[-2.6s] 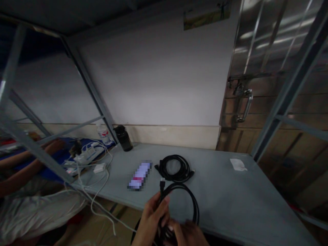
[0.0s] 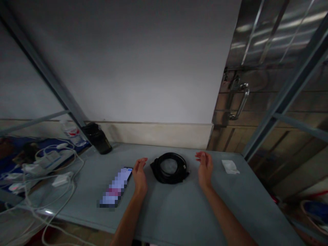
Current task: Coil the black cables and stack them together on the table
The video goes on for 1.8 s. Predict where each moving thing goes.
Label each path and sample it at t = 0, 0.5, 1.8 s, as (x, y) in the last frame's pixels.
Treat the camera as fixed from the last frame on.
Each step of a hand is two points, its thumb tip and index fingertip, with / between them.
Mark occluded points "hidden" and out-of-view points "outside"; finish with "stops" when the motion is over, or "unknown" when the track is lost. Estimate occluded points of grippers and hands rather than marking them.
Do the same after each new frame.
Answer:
right hand: (204, 153)/(200, 153) (204, 153)/(199, 154) (161, 187)/(164, 175)

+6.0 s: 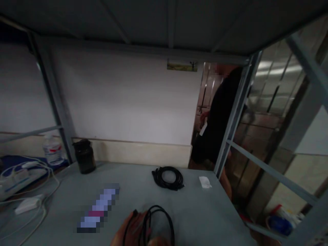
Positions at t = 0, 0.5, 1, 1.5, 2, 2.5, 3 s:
black cable: (155, 224) (144, 220) (141, 203) (144, 198) (141, 197) (140, 193) (140, 193)
black cable: (169, 177) (169, 177) (169, 177) (169, 176) (173, 173) (178, 170) (191, 170)
left hand: (135, 220)/(139, 212) (135, 209)/(134, 199) (124, 199)/(124, 191) (145, 215)/(145, 206) (144, 215)/(143, 207) (142, 211)/(143, 201) (142, 210)/(141, 200)

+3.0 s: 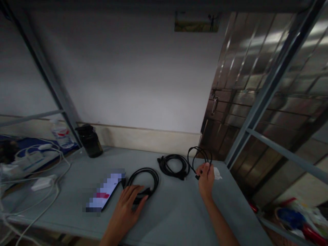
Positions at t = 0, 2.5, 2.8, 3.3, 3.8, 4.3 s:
black cable: (141, 184) (140, 191) stops
black cable: (199, 161) outside (168, 235) (175, 210) (170, 206) (147, 180)
left hand: (145, 198)/(144, 188) (154, 219)/(163, 219) (162, 199)/(170, 195) (174, 177)/(185, 180) (153, 192)/(159, 192) (138, 172)/(138, 172)
right hand: (208, 164)/(203, 169) outside outside/(170, 236) (165, 227)/(174, 217) (176, 194)/(172, 193) (139, 202)/(145, 193)

